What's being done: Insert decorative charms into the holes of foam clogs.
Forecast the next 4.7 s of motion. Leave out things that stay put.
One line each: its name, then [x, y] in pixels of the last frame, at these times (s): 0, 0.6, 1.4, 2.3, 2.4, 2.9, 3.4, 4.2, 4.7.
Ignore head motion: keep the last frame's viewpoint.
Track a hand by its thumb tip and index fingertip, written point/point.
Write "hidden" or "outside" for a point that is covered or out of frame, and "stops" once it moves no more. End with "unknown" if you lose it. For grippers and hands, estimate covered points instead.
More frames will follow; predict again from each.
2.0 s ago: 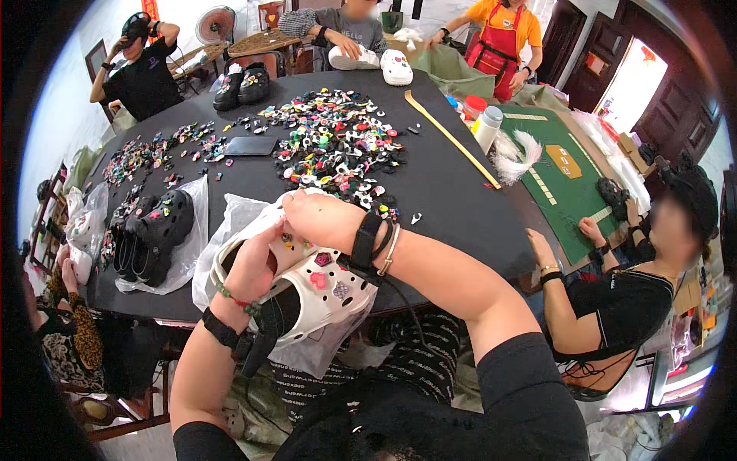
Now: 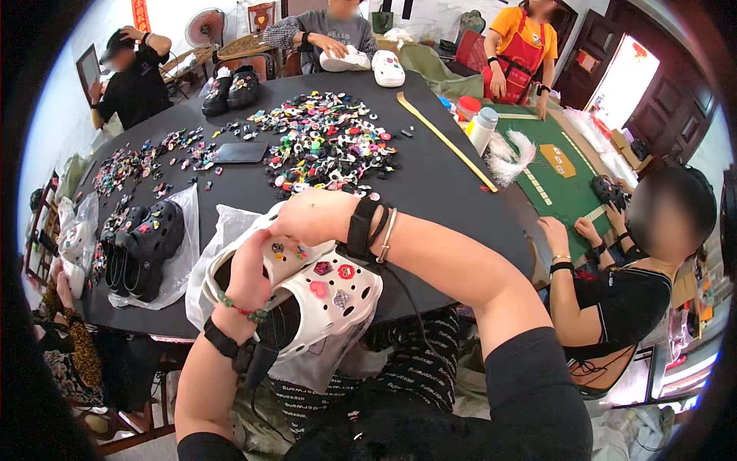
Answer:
left hand: [267, 231]/[282, 228] [270, 231]/[281, 226] [270, 231]/[284, 229] [277, 225]/[289, 224] [274, 226]/[287, 225] [274, 227]/[289, 225] stops
right hand: [295, 244]/[290, 236] [301, 248]/[298, 244] [296, 249]/[293, 236] [303, 240]/[298, 231] [297, 235]/[294, 226] [300, 243]/[297, 241] [302, 245]/[297, 237] [309, 233]/[308, 224] [306, 240]/[304, 237]

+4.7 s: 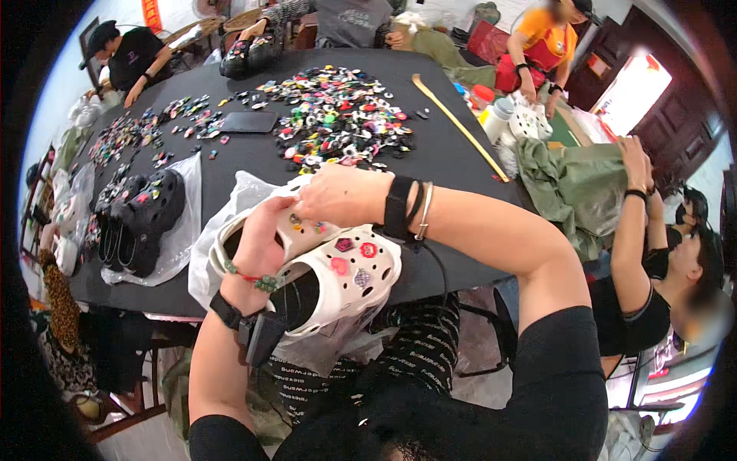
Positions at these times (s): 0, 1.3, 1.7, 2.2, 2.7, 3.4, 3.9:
white foam clog with pink star charm: [288, 226] [289, 220] [294, 216] [302, 220] [297, 222] [291, 221] [288, 220]
left hand: [290, 198]/[305, 197] [315, 229]/[319, 215] [292, 208]/[310, 199] [307, 202]/[317, 199] stops
right hand: [320, 215]/[317, 211] [323, 220]/[320, 211] [324, 218]/[323, 214] [331, 214]/[327, 207] [333, 214]/[325, 204] [326, 208]/[320, 199] [324, 206]/[322, 196]

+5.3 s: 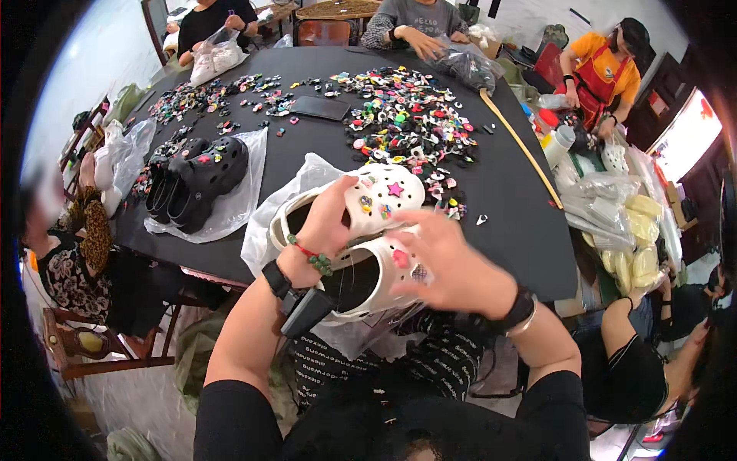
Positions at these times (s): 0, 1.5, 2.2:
white foam clog with pink star charm: [357, 205] [337, 188] [329, 190]
white foam clog with pink heart charm: [387, 272] [379, 250] [372, 239]
clear plastic bag: [335, 258] [335, 258] [350, 288]
small white and red charm: [366, 181] [334, 182] [326, 184]
left hand: [358, 176]/[376, 180] [329, 237]/[319, 216] [328, 233]/[305, 221]
right hand: [401, 278]/[396, 235] [369, 287]/[341, 214] [439, 244]/[452, 229]

